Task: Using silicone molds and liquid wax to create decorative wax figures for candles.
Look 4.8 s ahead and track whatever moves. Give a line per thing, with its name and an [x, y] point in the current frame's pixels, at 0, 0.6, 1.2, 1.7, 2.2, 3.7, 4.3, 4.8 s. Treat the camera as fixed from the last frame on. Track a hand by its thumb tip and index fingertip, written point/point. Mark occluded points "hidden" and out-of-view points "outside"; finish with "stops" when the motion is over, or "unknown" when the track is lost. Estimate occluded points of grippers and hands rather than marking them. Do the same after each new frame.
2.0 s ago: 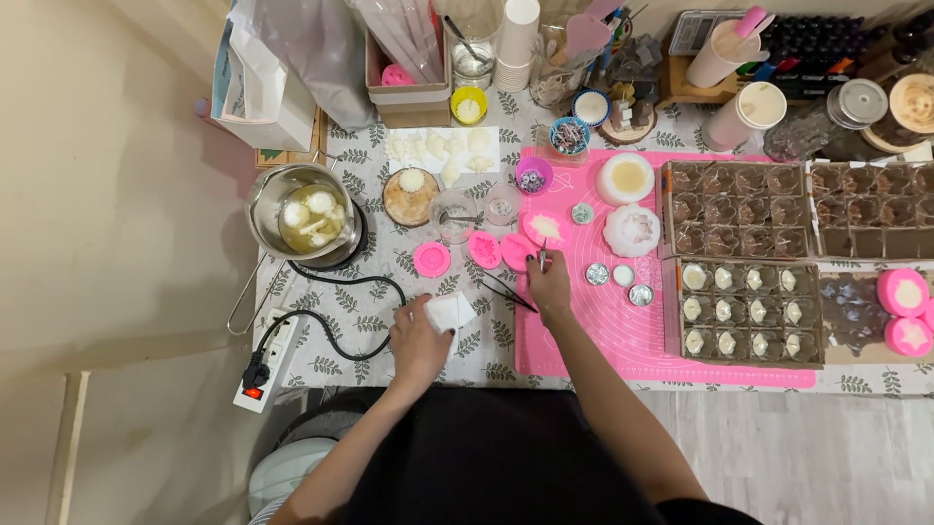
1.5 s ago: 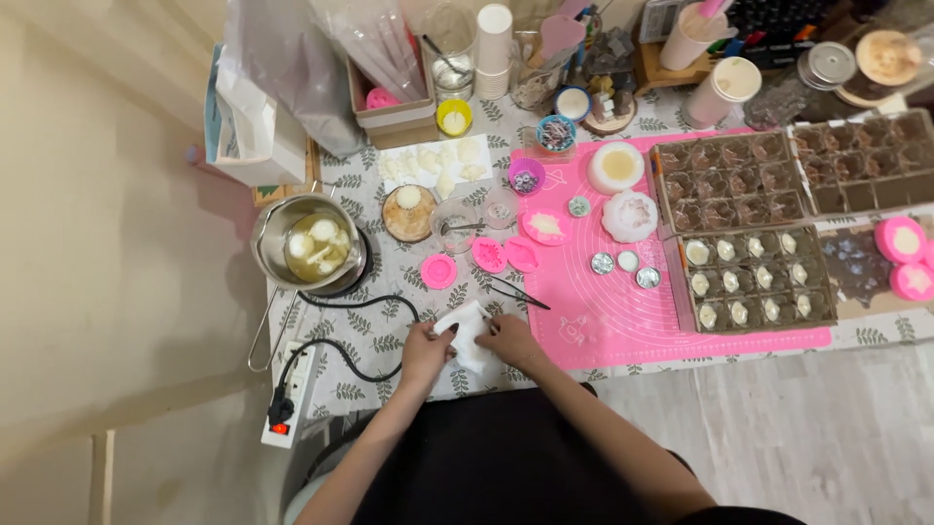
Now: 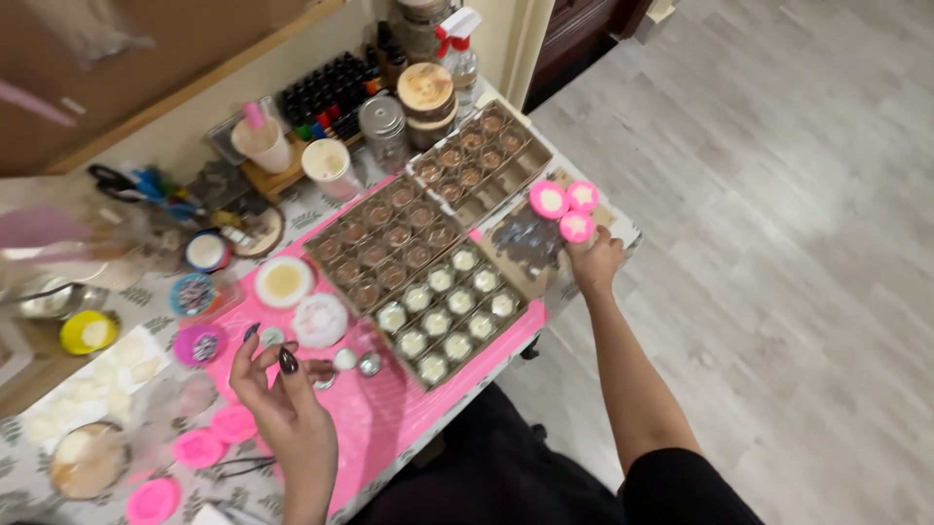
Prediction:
pink silicone starfish mold: [576, 227] [573, 225] [371, 342] outside outside outside outside outside
white wax starfish: [578, 226] [573, 224] [370, 340] outside outside outside outside outside
left hand: [290, 359]/[253, 337] [382, 313]/[360, 284] [339, 361]/[369, 344] outside outside outside outside outside
right hand: [568, 242]/[600, 226] [559, 239]/[590, 216] [400, 349]/[390, 318] [183, 524]/[171, 519] outside outside outside outside

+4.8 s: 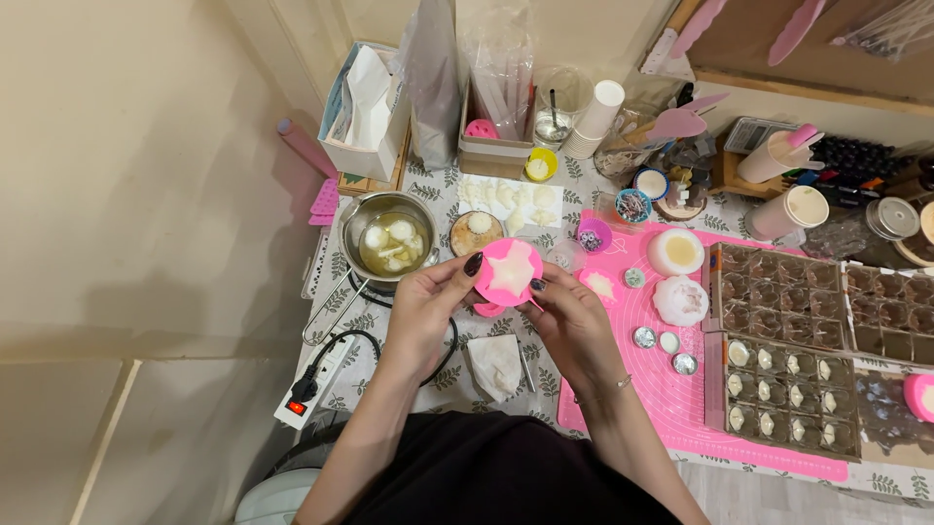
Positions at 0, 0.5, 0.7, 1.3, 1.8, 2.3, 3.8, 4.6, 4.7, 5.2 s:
pink silicone starfish mold: [508, 271] [497, 268] [498, 267] [505, 257] [492, 274] [498, 279] [511, 279] [512, 280] [514, 280] [521, 304]
white wax starfish: [509, 270] [500, 267] [501, 267] [506, 255] [495, 274] [496, 277] [507, 279] [500, 270] [491, 264] [510, 344]
left hand: [472, 270]/[484, 255] [459, 271]/[478, 264] [458, 270]/[477, 262] [469, 271]/[479, 259] [455, 258]/[478, 265] [467, 267]/[488, 267] [496, 279]/[498, 266] [481, 268]/[484, 255] [470, 267]/[472, 252] [506, 356]/[467, 357]
right hand: [542, 287]/[526, 267] [531, 278]/[511, 257] [535, 278]/[517, 259] [518, 290]/[507, 272] [517, 298]/[499, 275] [519, 300]/[497, 273] [534, 307]/[520, 289] [531, 304]/[522, 288] [535, 304]/[526, 288] [557, 320]/[554, 279]

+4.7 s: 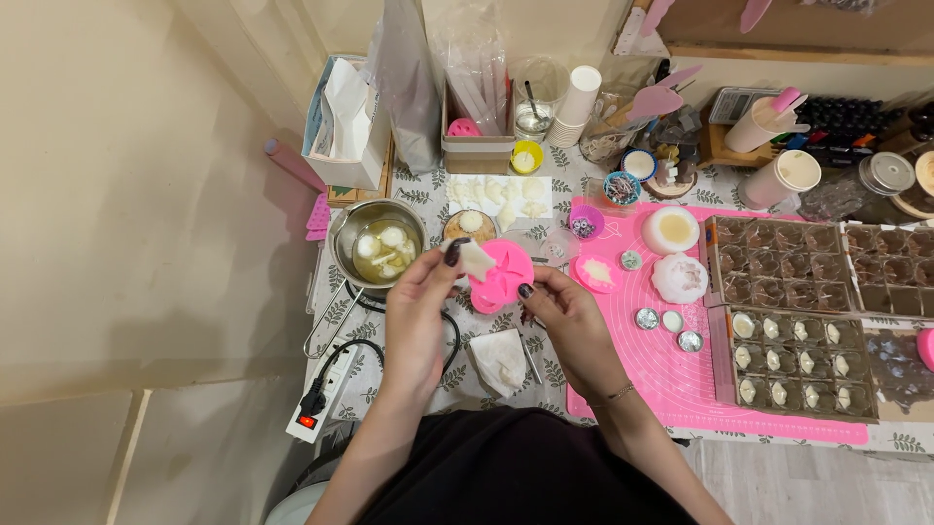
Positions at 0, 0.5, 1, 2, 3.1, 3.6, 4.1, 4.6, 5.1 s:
pink silicone starfish mold: [502, 273] [509, 296] [508, 293] [523, 265] [484, 284] [474, 298] [469, 293] [460, 300] [457, 296]
white wax starfish: [474, 260] [497, 335] [513, 312] [455, 248] [394, 256] stops
left hand: [454, 265]/[457, 250] [492, 348]/[451, 352] [496, 339]/[497, 350] [433, 275]/[437, 274] [472, 271]/[484, 264] [458, 270]/[479, 269] [462, 274]/[474, 273] [438, 275]/[458, 273] [438, 276]/[458, 273]
right hand: [525, 294]/[516, 280] [545, 307]/[539, 268] [541, 311]/[526, 314] [547, 277]/[521, 273] [506, 302]/[503, 275] [506, 295]/[497, 277] [489, 294]/[500, 270] [480, 293]/[477, 277] [478, 281]/[476, 258]

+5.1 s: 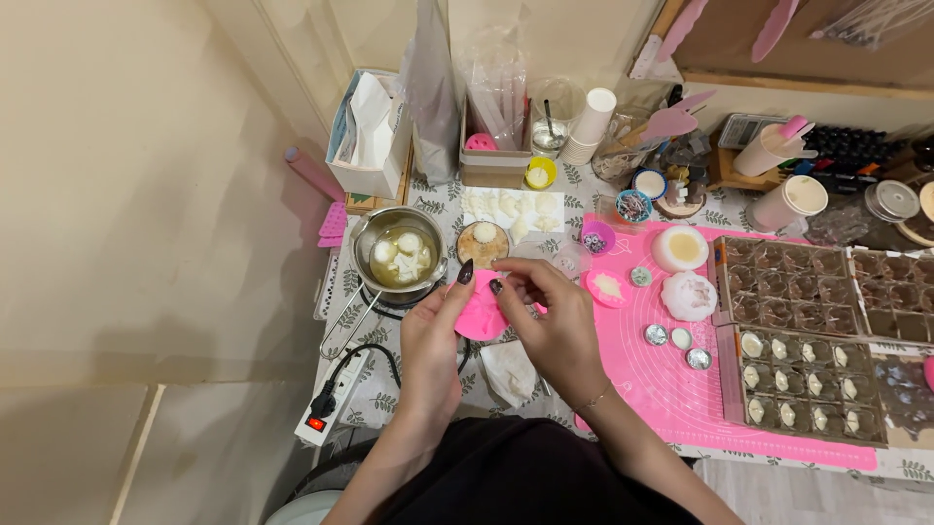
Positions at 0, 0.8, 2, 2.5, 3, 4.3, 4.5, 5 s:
pink silicone starfish mold: [480, 303] [347, 304] [352, 252] [325, 269] [516, 311] hidden hidden hidden
wax-filled pink silicone shell mold: [930, 373] [930, 373] [930, 373] [930, 373] [930, 373] [930, 373] [927, 344] outside
left hand: [462, 283]/[481, 281] [312, 308]/[334, 319] [331, 270]/[338, 260] [298, 288]/[313, 288] [484, 315]/[487, 306] [741, 303]/[729, 289] [791, 313]/[783, 292] [849, 287]/[829, 245]
right hand: [502, 290]/[499, 267] [412, 246]/[408, 241] [383, 252]/[383, 254] [409, 241]/[411, 238] [544, 319]/[535, 292] [913, 380]/outside [907, 359]/outside [929, 348]/outside

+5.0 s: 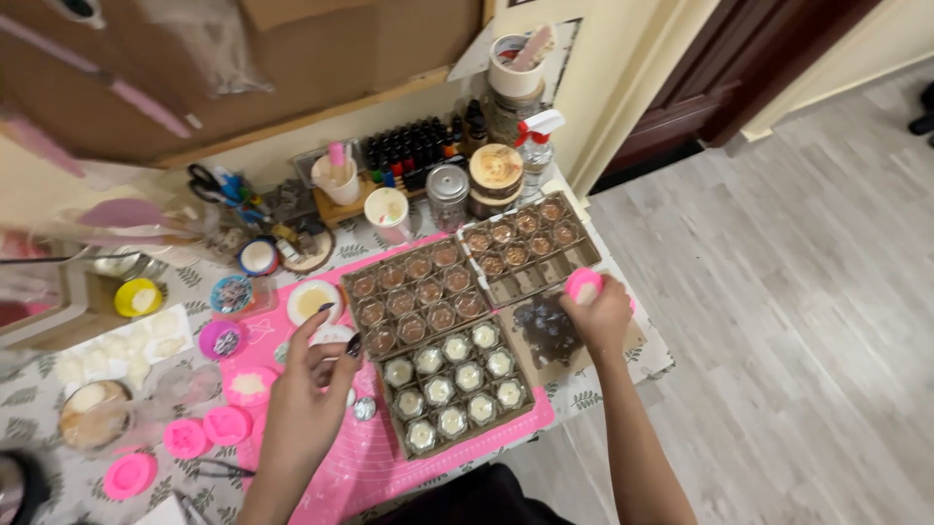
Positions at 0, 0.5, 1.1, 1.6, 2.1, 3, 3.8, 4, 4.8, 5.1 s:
wax-filled pink silicone shell mold: [584, 287] [271, 442] outside outside outside outside outside outside outside outside
left hand: [350, 357]/[327, 315] [241, 424]/[294, 425] outside outside outside outside outside outside outside outside
right hand: [561, 297]/[599, 276] [294, 482]/[240, 391] outside outside outside outside outside outside outside outside

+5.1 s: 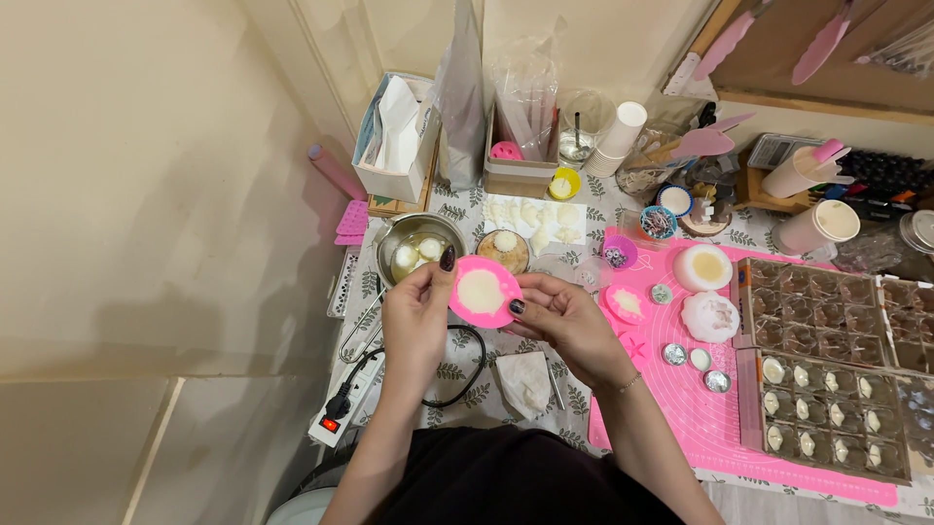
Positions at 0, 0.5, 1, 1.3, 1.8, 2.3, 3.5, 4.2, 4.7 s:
wax-filled pink silicone shell mold: [483, 292] [476, 293] [499, 301] [476, 307] [475, 295] [472, 296] [475, 290] [487, 293] [490, 301]
left hand: [447, 267]/[459, 277] [436, 264]/[455, 279] [457, 286]/[471, 291] [455, 290]/[464, 295] [442, 284]/[453, 289] [436, 284]/[454, 288] [439, 275]/[461, 283] [448, 279]/[474, 283] [456, 276]/[478, 284]
right hand: [520, 304]/[503, 285] [520, 305]/[505, 285] [532, 288]/[515, 276] [514, 298]/[498, 278] [507, 304]/[490, 294] [506, 308]/[492, 299] [494, 325]/[486, 292] [508, 323]/[496, 290] [524, 316]/[504, 294]

